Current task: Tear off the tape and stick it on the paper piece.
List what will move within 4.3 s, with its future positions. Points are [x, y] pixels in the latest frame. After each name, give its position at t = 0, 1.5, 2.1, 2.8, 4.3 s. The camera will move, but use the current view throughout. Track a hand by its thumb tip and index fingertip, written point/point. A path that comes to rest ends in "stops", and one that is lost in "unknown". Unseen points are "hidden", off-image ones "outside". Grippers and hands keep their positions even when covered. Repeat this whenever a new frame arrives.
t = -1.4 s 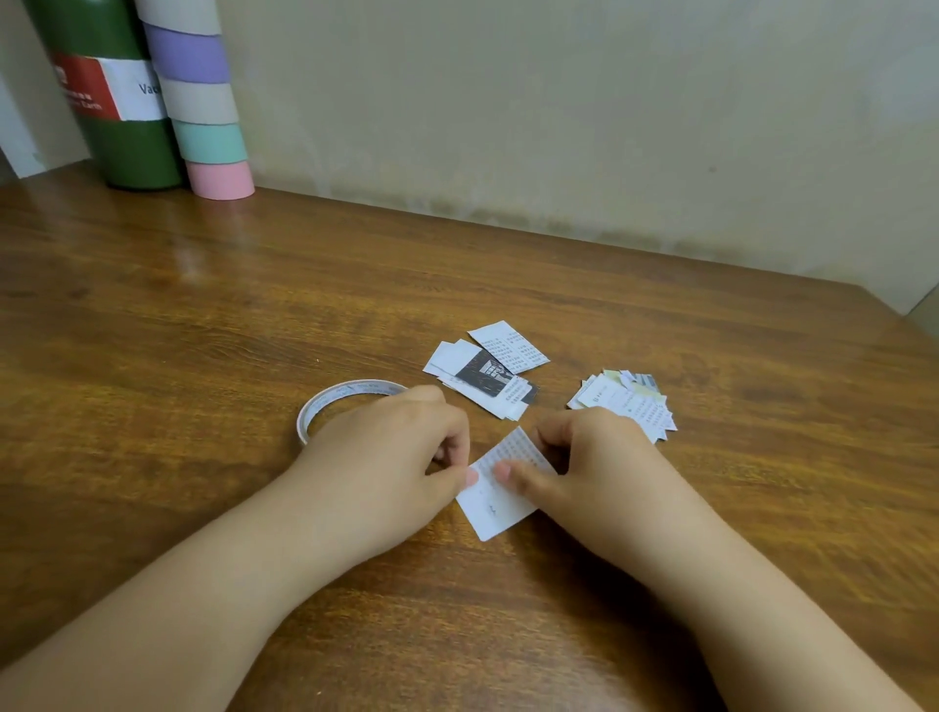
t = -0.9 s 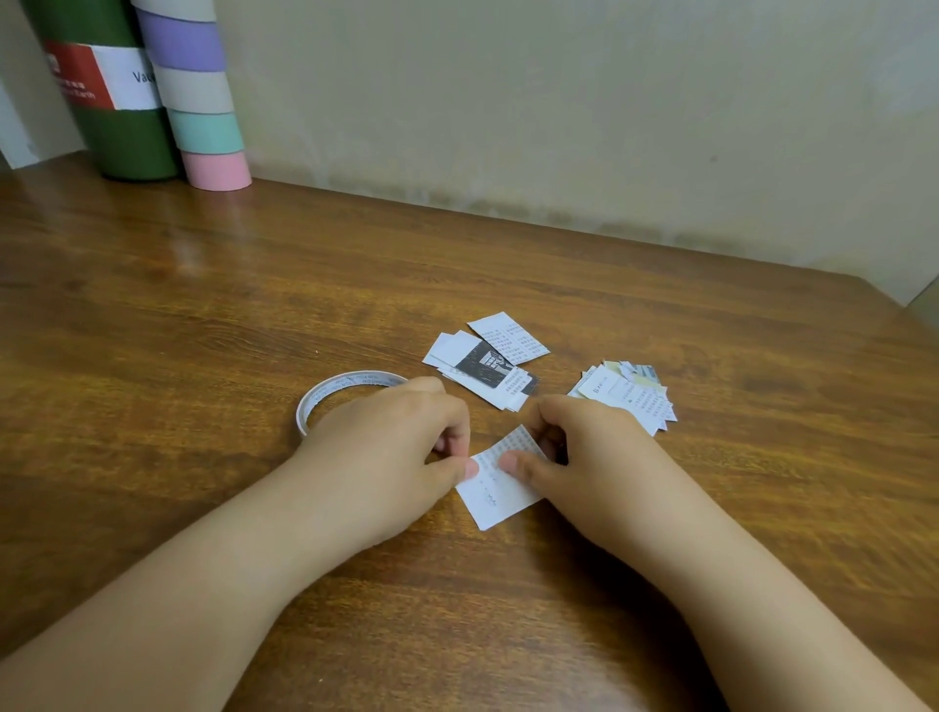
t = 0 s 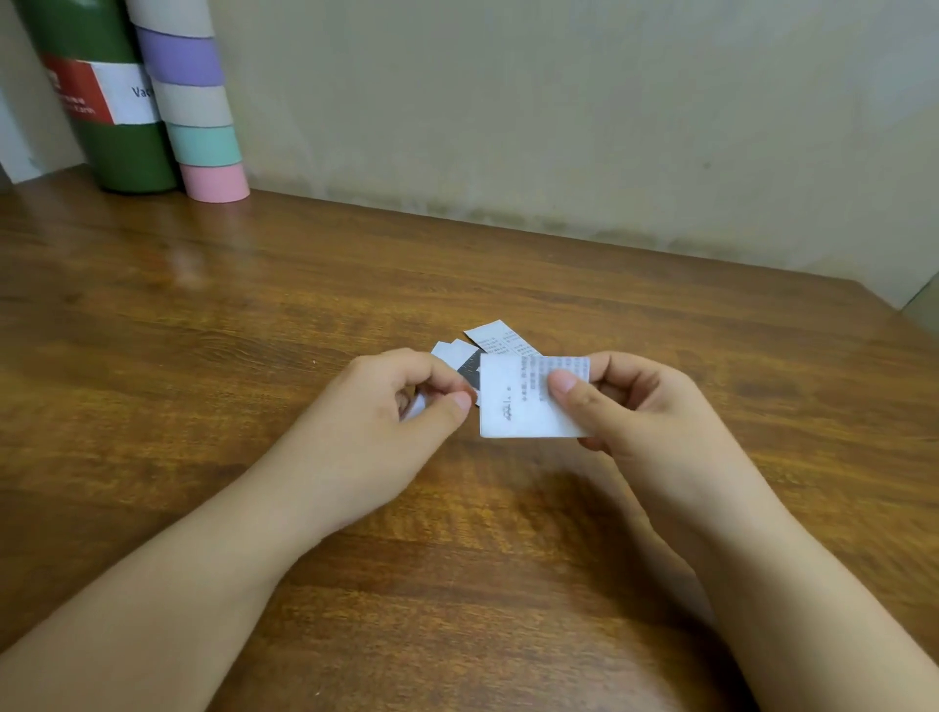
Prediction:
paper piece with text and a black patch: [533, 396] [542, 376] [544, 374] [542, 369] [515, 397]
left hand: [466, 389]/[473, 406] [488, 411]/[497, 429] [484, 398]/[496, 421] [471, 386]/[480, 410] [478, 376]/[465, 408]
right hand: [551, 375]/[552, 404] [568, 361]/[560, 385] [574, 361]/[562, 388] [611, 326]/[587, 377] [532, 376]/[537, 425]

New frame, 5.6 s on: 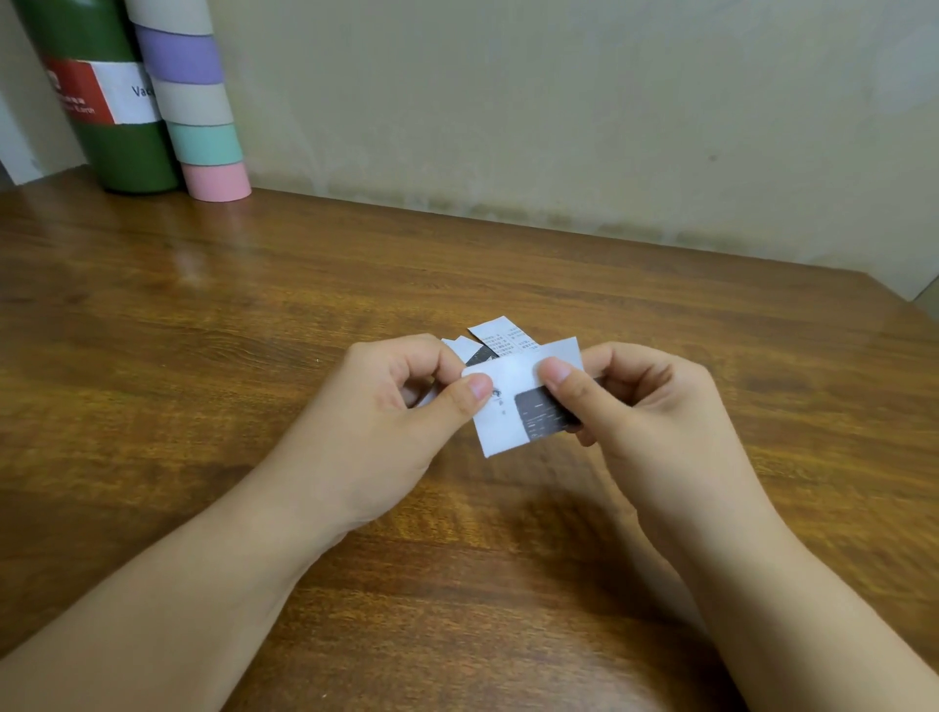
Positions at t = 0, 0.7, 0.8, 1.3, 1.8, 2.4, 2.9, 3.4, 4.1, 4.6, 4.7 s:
paper piece with text and a black patch: [524, 396] [524, 400] [521, 402] [493, 464] [509, 447] [575, 428] [651, 405] stops
thin white tape roll: hidden hidden hidden [353, 414] [353, 414] [429, 379] [470, 401] [491, 376] [467, 374] stops
left hand: [490, 382]/[471, 410] [492, 384]/[471, 414] [493, 378]/[465, 415] [475, 430]/[449, 457] [477, 426]/[457, 447] [429, 377]/[477, 343] [483, 410]/[519, 364] [502, 389]/[500, 419] [502, 397]/[507, 407] [496, 391]/[505, 409] [494, 393]/[508, 411]
right hand: [540, 361]/[542, 397] [531, 373]/[532, 394] [543, 366]/[553, 395] [477, 449]/[542, 465] [535, 417]/[549, 441] [570, 366]/[571, 333] [490, 401]/[474, 379] [524, 370]/[512, 320] [503, 393]/[512, 373] [496, 380]/[496, 319] [497, 383]/[488, 335]

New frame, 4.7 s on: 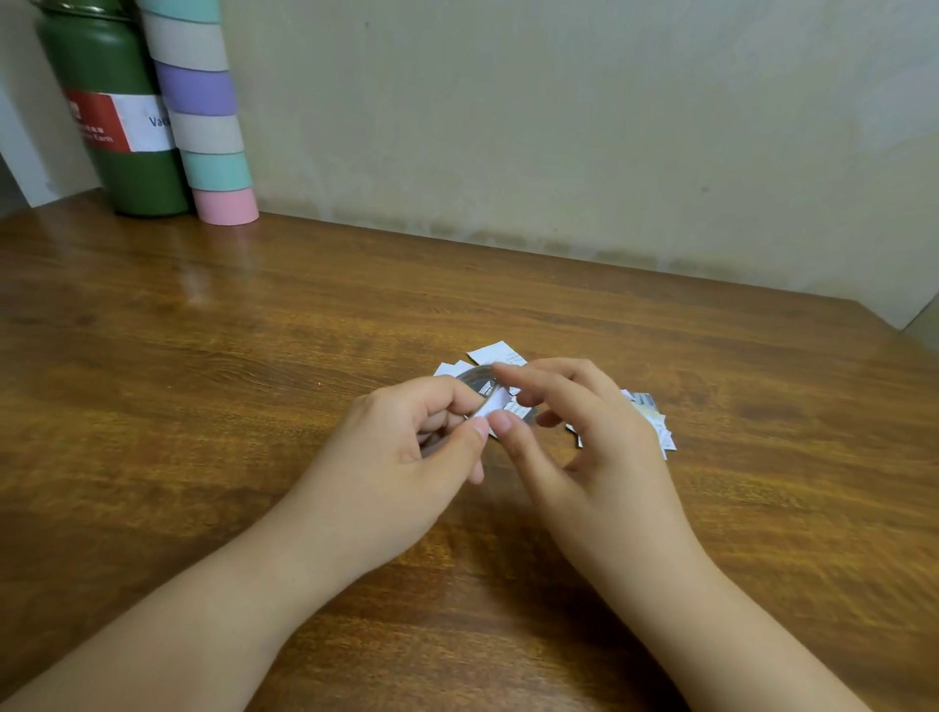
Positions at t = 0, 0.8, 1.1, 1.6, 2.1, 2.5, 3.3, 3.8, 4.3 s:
thin white tape roll: [468, 405] [448, 426] [443, 424] [454, 414] [429, 417] [446, 431] [438, 420] [436, 419] [433, 415]
small piece of tape: hidden hidden hidden [505, 441] [518, 342] [496, 340] [447, 372] stops
left hand: [491, 421]/[504, 438] [491, 430]/[473, 457] [491, 429]/[479, 461] [467, 379]/[465, 417] [451, 390]/[497, 356] [452, 412]/[500, 367] [455, 406]/[487, 393] [445, 403]/[463, 399] [444, 403]/[461, 391]
right hand: [493, 412]/[486, 364] [480, 440]/[480, 440] [477, 440]/[479, 443] [489, 454]/[495, 464] [560, 419]/[502, 350] [530, 441]/[485, 346] [517, 434]/[445, 365] [526, 431]/[458, 356] [521, 432]/[456, 360]

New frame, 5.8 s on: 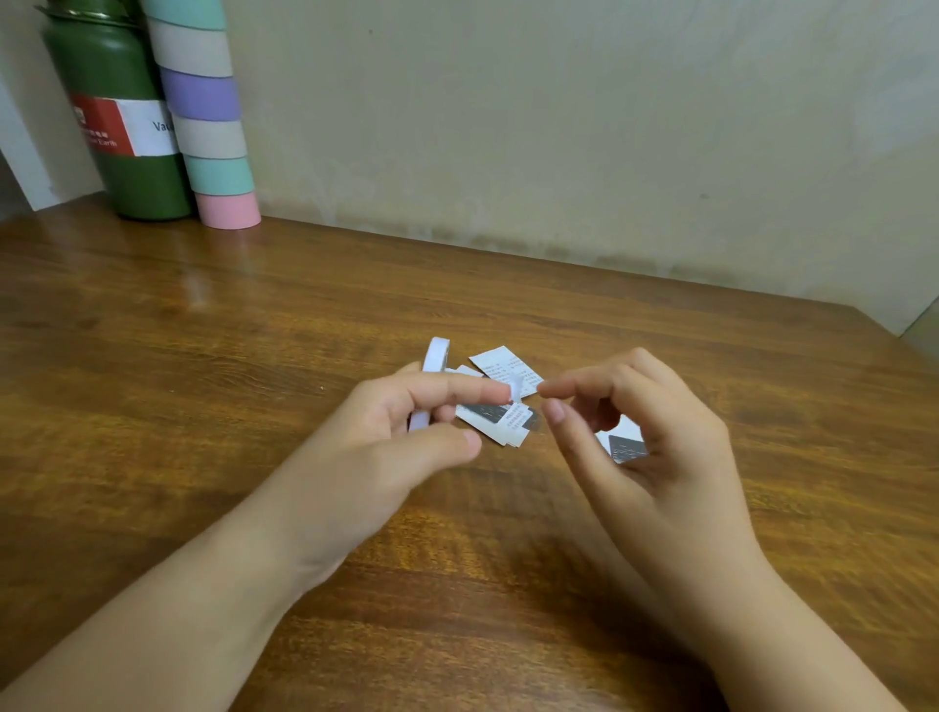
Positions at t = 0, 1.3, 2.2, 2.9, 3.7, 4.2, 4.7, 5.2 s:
thin white tape roll: [430, 385] [475, 400] [460, 408] [452, 402] [454, 401] [455, 401] [446, 393] [440, 390]
small piece of tape: [515, 389] [534, 403] [540, 406] [529, 410] [520, 414] [525, 417] [508, 429] [500, 433]
left hand: [488, 455]/[529, 397] [521, 501]/[562, 403] [514, 491]/[571, 426] [519, 473]/[554, 428] [513, 458]/[545, 425] [514, 453]/[547, 425] [529, 440]/[527, 424] [507, 436]/[514, 425]
right hand: [544, 404]/[537, 400] [540, 425]/[531, 418] [549, 417]/[545, 422] [536, 427]/[531, 427] [526, 430]/[523, 428] [530, 433]/[529, 439] [514, 434]/[515, 440] [503, 441]/[509, 447]

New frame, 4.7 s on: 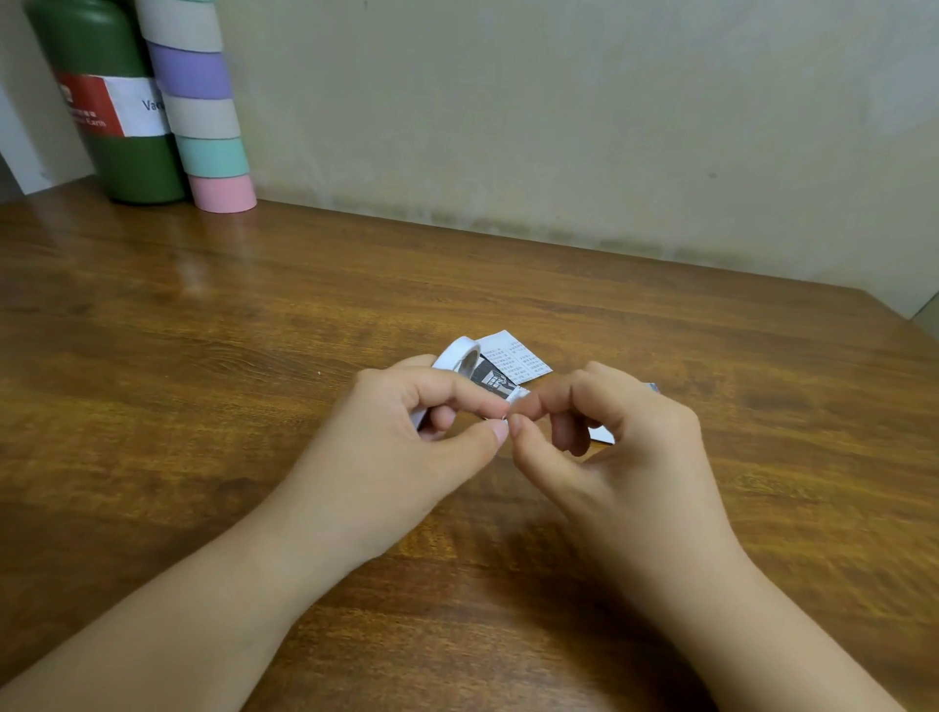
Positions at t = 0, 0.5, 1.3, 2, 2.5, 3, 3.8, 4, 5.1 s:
thin white tape roll: [445, 376] [440, 373] [440, 380] [429, 370] [400, 372] [371, 349] [326, 381] stops
small piece of tape: [509, 413] [501, 416] [512, 405] [499, 397] [457, 352] [462, 328] [415, 346] [417, 348] [431, 370]
white paper piece with printed text: [514, 355] [514, 355] [514, 355] [514, 355] [514, 355] [514, 355] [500, 338] [510, 324] [489, 383]
left hand: [531, 424]/[529, 407] [508, 419]/[516, 408] [522, 414]/[527, 404] [505, 401]/[510, 391] [433, 367]/[468, 360] [369, 372]/[463, 336] [378, 361]/[416, 353] [379, 359]/[419, 349] [405, 367]/[436, 368]
right hand: [515, 418]/[516, 424] [504, 424]/[511, 431] [508, 417]/[516, 424] [556, 399]/[556, 419] [647, 391]/[649, 399] [617, 387]/[605, 385] [503, 357]/[532, 345] [525, 321]/[536, 327] [516, 366]/[517, 370]

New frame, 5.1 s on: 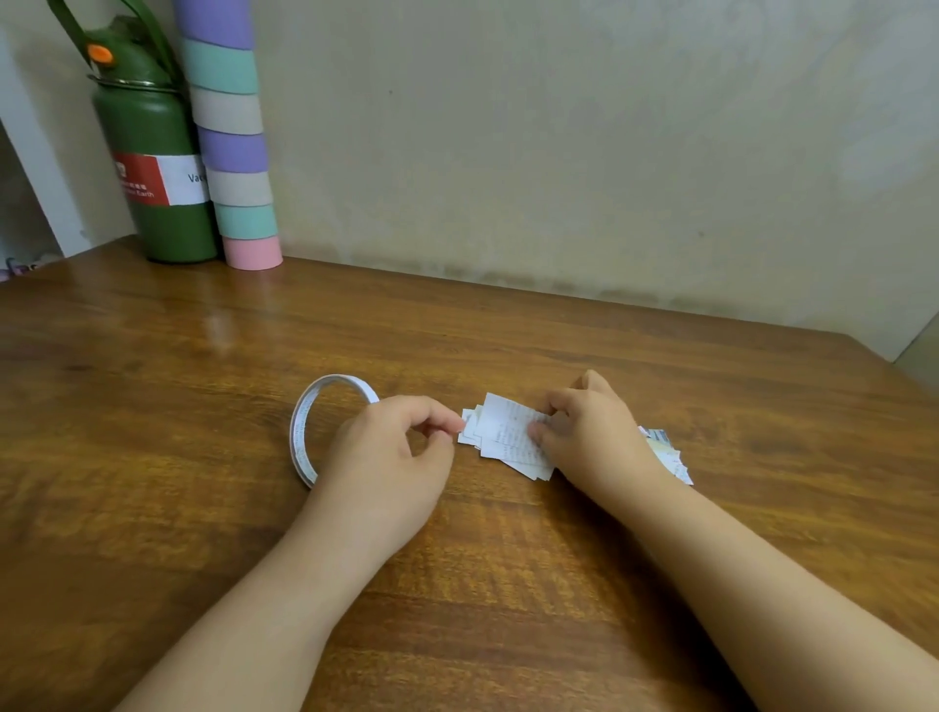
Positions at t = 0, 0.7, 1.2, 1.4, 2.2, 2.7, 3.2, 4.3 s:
thin white tape roll: [335, 432] [335, 432] [335, 432] [335, 432] [335, 432] [396, 427] [411, 434] [425, 446]
small piece of tape: [465, 424] [507, 472] [510, 483] [512, 487] [557, 502] [548, 536] stops
white paper piece with printed text: [514, 433] [555, 546] stops
left hand: [441, 422]/[471, 423] [480, 486]/[515, 477] [489, 495]/[516, 482] [488, 495]/[518, 485] [519, 512]/[532, 494] [543, 547]/[548, 536] [546, 562]/[559, 541] [542, 558]/[563, 542]
right hand: [534, 415]/[535, 418] [529, 479]/[522, 444] [514, 488]/[512, 494] [515, 488]/[518, 500] [601, 484]/[561, 515] [574, 509]/[547, 547] [573, 514]/[545, 555] [587, 524]/[553, 538]

